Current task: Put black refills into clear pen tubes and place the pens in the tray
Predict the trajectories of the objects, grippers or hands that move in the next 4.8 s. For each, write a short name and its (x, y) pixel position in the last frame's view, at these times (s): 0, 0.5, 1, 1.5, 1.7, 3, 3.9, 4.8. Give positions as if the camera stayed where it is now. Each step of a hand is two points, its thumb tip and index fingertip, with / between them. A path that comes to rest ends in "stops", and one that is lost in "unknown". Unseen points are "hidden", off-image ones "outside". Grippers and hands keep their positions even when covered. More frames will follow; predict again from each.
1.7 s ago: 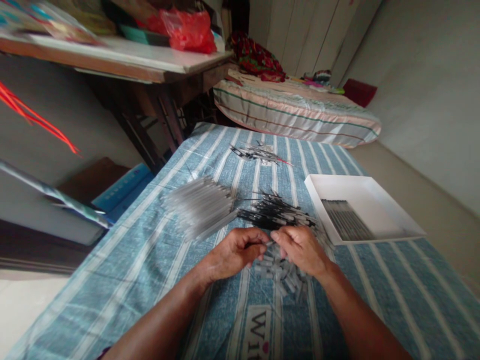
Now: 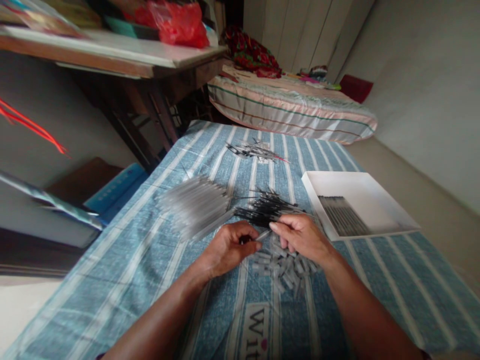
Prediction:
clear pen tube: (257, 239) (245, 242) (240, 225) (241, 225) (244, 229) (334, 207) (340, 207) hidden
small gray pen cap: hidden hidden (260, 262) (253, 252) (254, 250) hidden hidden hidden
left hand: (261, 244)/(258, 249) (260, 235)/(254, 242) (245, 215)/(238, 219) (246, 217)/(241, 222) (248, 218)/(246, 224) (260, 226)/(257, 223) (265, 234)/(262, 235) (248, 233)/(251, 235)
right hand: (273, 229)/(282, 243) (282, 253)/(286, 257) (260, 277)/(267, 274) (253, 262)/(256, 263) (255, 257)/(256, 264) (322, 208)/(321, 211) (337, 215)/(338, 221) (279, 245)/(281, 249)

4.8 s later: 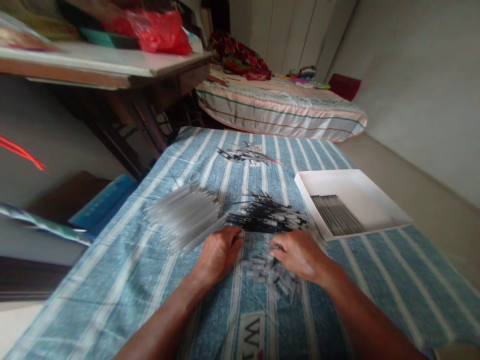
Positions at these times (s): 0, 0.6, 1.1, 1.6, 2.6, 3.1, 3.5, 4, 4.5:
clear pen tube: hidden hidden hidden hidden (230, 236) (234, 242) (237, 246) stops
black pen refill: hidden hidden (258, 238) (267, 236) (267, 219) (267, 224) (263, 228) (260, 221) hidden
left hand: (241, 240)/(245, 242) (220, 234)/(221, 235) (217, 233)/(218, 234) (215, 235)/(219, 238) (228, 240)/(235, 239) (240, 246)/(246, 246) (245, 250)/(249, 253) (248, 248)/(250, 243) (249, 245)/(248, 238)
right hand: (273, 250)/(276, 254) (268, 238)/(266, 242) (264, 239)/(260, 240) (275, 240)/(271, 241) (284, 227)/(281, 230) (285, 227)/(279, 227) (280, 231)/(274, 230) (269, 233)/(259, 227) (282, 258)/(285, 263)

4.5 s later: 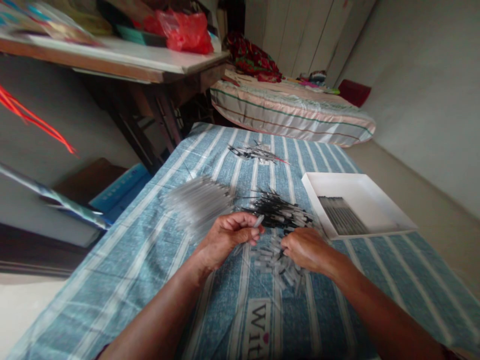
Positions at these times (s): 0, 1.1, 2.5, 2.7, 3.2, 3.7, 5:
clear pen tube: (250, 231) (258, 247) (263, 254) (264, 254) (264, 253) (264, 250) (264, 249)
left hand: (261, 233)/(259, 227) (271, 254)/(272, 251) (270, 261)/(271, 264) (271, 262)/(271, 264) (270, 262)/(272, 264) (269, 256)/(272, 258) (270, 256)/(272, 260)
right hand: (287, 251)/(289, 256) (279, 242)/(279, 244) (277, 251)/(281, 259) (277, 251)/(283, 261) (275, 250)/(280, 258) (275, 241)/(283, 255) (275, 244)/(283, 254)

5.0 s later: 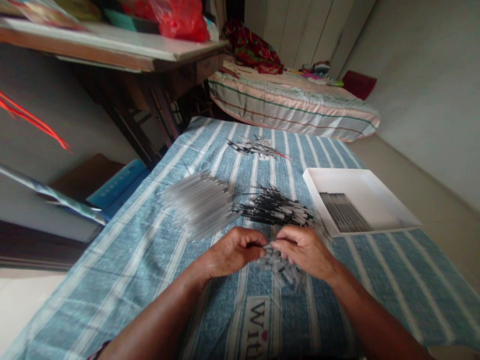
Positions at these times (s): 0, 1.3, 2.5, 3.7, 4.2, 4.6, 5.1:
clear pen tube: (263, 247) (244, 226) (245, 224) (277, 208) (341, 206) (343, 207) hidden
gray pen tip: (271, 244) (254, 212) (229, 201) (264, 195) hidden hidden hidden
left hand: (268, 255)/(271, 258) (256, 225)/(254, 228) (243, 209)/(239, 214) (260, 221)/(258, 215) (263, 235)/(262, 231) (263, 237)/(263, 235) (250, 227)/(251, 227)
right hand: (274, 242)/(282, 252) (281, 241)/(281, 246) (260, 255)/(262, 253) (290, 219)/(289, 224) (342, 212)/(340, 212) (343, 211)/(346, 216) (286, 238)/(288, 243)

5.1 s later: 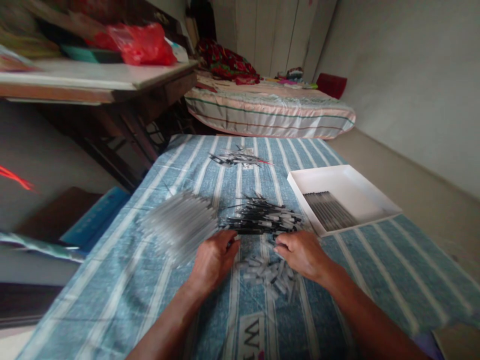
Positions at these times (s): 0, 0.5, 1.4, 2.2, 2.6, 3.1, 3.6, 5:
clear pen tube: hidden hidden (213, 231) (226, 237) (230, 239) (229, 239) (227, 239) (246, 259)
black pen refill: hidden hidden hidden (258, 222) (259, 224) (244, 222) hidden hidden
left hand: (237, 243)/(239, 242) (217, 244)/(216, 244) (213, 237)/(213, 242) (231, 242)/(232, 242) (233, 245)/(234, 246) (236, 242)/(236, 240) (235, 238)/(234, 237) (252, 264)/(254, 264)
right hand: (276, 248)/(279, 253) (269, 247)/(272, 251) (260, 238)/(258, 242) (274, 227)/(271, 228) (274, 227)/(271, 228) (260, 231)/(253, 227) (267, 236)/(268, 240) (267, 252)/(265, 259)

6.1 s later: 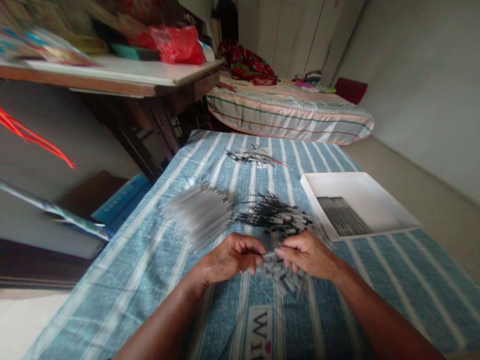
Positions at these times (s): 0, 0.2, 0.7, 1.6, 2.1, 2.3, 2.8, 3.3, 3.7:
clear pen tube: (263, 257) (263, 257) (264, 258) (263, 245) (260, 244) (263, 242) (255, 235) (261, 240) (261, 240)
gray pen tip: (273, 254) (274, 255) (273, 256) (270, 242) (268, 241) (268, 241) hidden hidden hidden
left hand: (268, 262)/(267, 262) (268, 263)/(268, 262) (269, 264)/(269, 264) (265, 249)/(267, 254) (261, 249)/(263, 250) (262, 245)/(265, 251) (255, 239)/(255, 242) (260, 246)/(262, 251) (260, 247)/(261, 251)
right hand: (278, 255)/(285, 266) (278, 256)/(281, 260) (274, 254)/(281, 261) (269, 235)/(283, 253) (265, 232)/(275, 251) (266, 231)/(276, 250) (273, 258)/(277, 260) (278, 246)/(277, 249) (279, 244)/(278, 248)

